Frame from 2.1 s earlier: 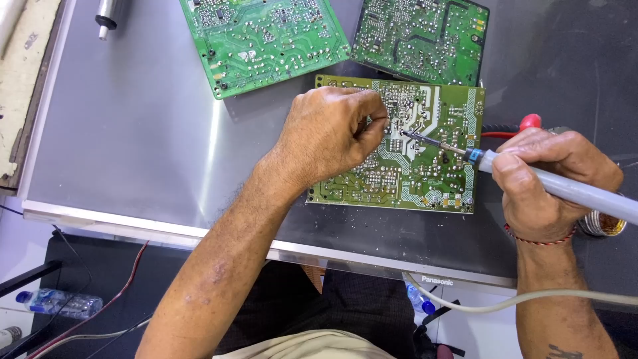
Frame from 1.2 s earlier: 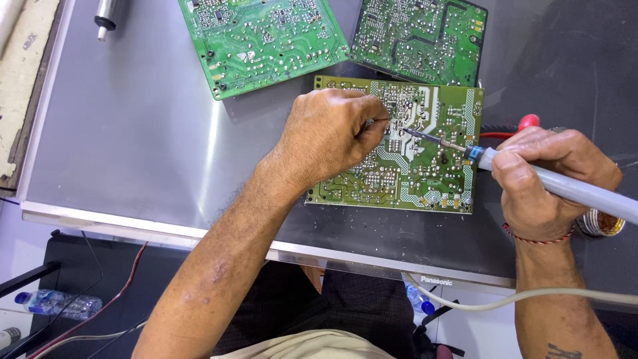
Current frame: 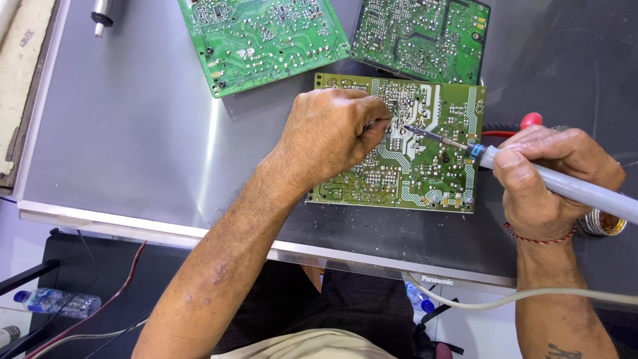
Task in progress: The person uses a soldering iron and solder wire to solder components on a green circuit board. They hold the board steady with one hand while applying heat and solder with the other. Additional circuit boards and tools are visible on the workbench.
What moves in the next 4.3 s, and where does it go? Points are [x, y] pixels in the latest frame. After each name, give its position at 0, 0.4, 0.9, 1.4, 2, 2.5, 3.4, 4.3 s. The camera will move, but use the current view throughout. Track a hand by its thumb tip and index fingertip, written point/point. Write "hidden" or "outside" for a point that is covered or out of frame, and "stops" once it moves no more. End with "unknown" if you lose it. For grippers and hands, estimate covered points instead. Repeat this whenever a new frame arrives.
soldering iron with grey handle: [520, 169] [521, 169] [521, 167] [518, 163] [515, 164] [519, 165] [536, 169] [533, 171]
left hand: [380, 115]/[381, 123] [383, 118]/[384, 120] [375, 114]/[380, 116] [372, 113]/[378, 118] [371, 113]/[376, 121] [372, 112]/[377, 114] [392, 109]/[384, 108] [394, 110]/[385, 110]

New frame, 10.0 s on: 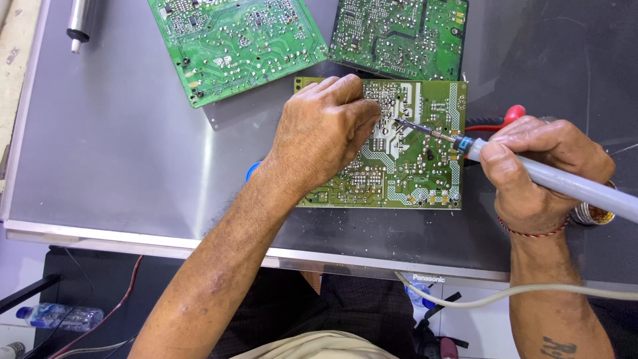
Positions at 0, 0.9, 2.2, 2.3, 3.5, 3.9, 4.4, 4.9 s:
soldering iron with grey handle: [515, 165] [516, 162] [518, 163] [520, 162] [544, 147] [545, 146] [548, 149] [532, 150]
thin piece of solder wire: [385, 116] [384, 112] [388, 113] [388, 113] [389, 103] [374, 108] [393, 96] [389, 105]
left hand: [376, 111]/[371, 116] [379, 107]/[370, 106] [381, 111]/[374, 112] [380, 110]/[373, 112] [383, 106]/[374, 105] [368, 108]/[365, 106] [389, 98]/[380, 99] [372, 112]/[380, 104]
right hand: [494, 136]/[510, 145] [497, 137]/[511, 145] [494, 135]/[507, 143] [496, 135]/[510, 143] [536, 128]/[544, 137] [526, 126]/[531, 126] [536, 129]/[544, 136] [526, 129]/[536, 135]

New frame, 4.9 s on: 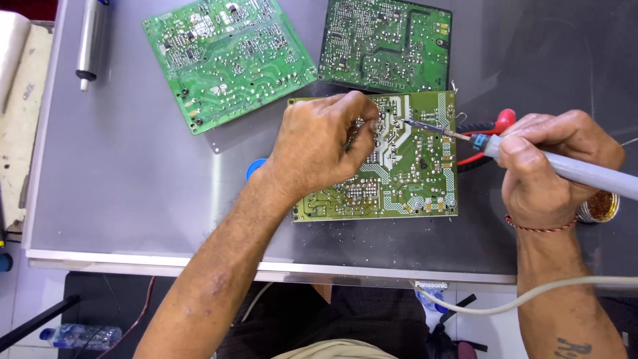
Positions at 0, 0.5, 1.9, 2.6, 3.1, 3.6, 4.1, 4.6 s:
soldering iron with grey handle: [521, 156] [524, 158] [566, 139] [527, 164] [525, 168] [523, 170] stops
thin piece of solder wire: [378, 120] [389, 116] [377, 102] [388, 159] [394, 164] [396, 169] stops
left hand: [362, 128]/[370, 119] [384, 117]/[380, 115] [366, 104]/[368, 105] [377, 163]/[375, 162] [389, 165]/[384, 164] [394, 165]/[379, 173] stops
right hand: [514, 135]/[524, 141] [505, 139]/[518, 141] [551, 119]/[560, 119] [523, 149]/[537, 152] [505, 150]/[520, 157] [503, 157]/[509, 155] stops

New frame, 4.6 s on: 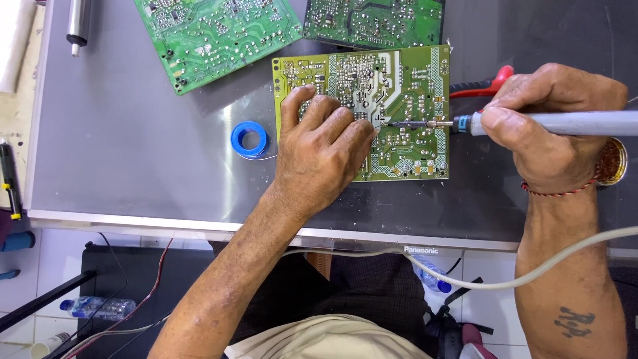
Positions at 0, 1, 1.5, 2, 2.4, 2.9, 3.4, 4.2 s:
soldering iron with grey handle: [512, 124] [514, 124] [515, 124] [514, 124] [510, 126] [504, 128] stops
thin piece of solder wire: [378, 126] [379, 126] [379, 126] [371, 119] [349, 113] [366, 127] stops
left hand: [376, 121]/[362, 131] [375, 122]/[362, 132] [375, 123]/[362, 131] [365, 122]/[356, 124] [336, 119]/[340, 122] [361, 132]/[359, 128] stops
right hand: [490, 109]/[499, 109] [490, 110]/[499, 110] [491, 109]/[500, 108] [497, 109]/[507, 108] [496, 112]/[512, 113] [485, 114]/[498, 112] stops

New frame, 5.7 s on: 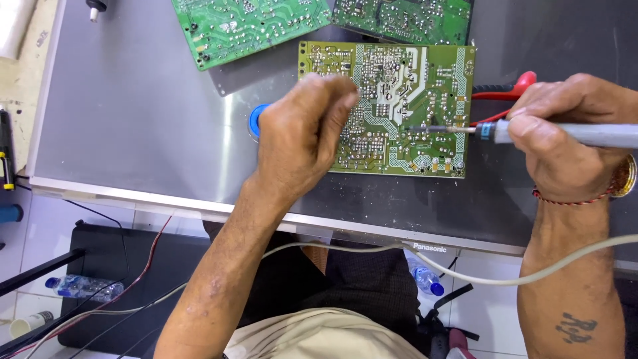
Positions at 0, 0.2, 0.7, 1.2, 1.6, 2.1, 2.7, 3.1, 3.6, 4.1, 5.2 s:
soldering iron with grey handle: [528, 133] [532, 133] [535, 133] [532, 132] [529, 133] [530, 132] [533, 132] [543, 153] [530, 169] [529, 171] [525, 173]
thin piece of solder wire: [358, 94] [378, 134] hidden hidden hidden hidden hidden hidden hidden hidden hidden
left hand: [350, 96]/[352, 96] [367, 145]/[363, 136] [382, 138]/[381, 134] [379, 135]/[378, 134] [379, 135]/[378, 136] [379, 135]/[378, 135] [378, 135]/[378, 135] [378, 143]/[379, 137] [380, 134]/[380, 135] stops
right hand: [519, 119]/[534, 120] [525, 121]/[541, 118] [526, 120]/[543, 118] [521, 123]/[536, 119] [520, 124]/[537, 120] [522, 122]/[539, 119] [521, 119]/[539, 118] [541, 139]/[557, 139] [522, 155]/[528, 156] [520, 155]/[530, 159] [516, 155]/[529, 159]

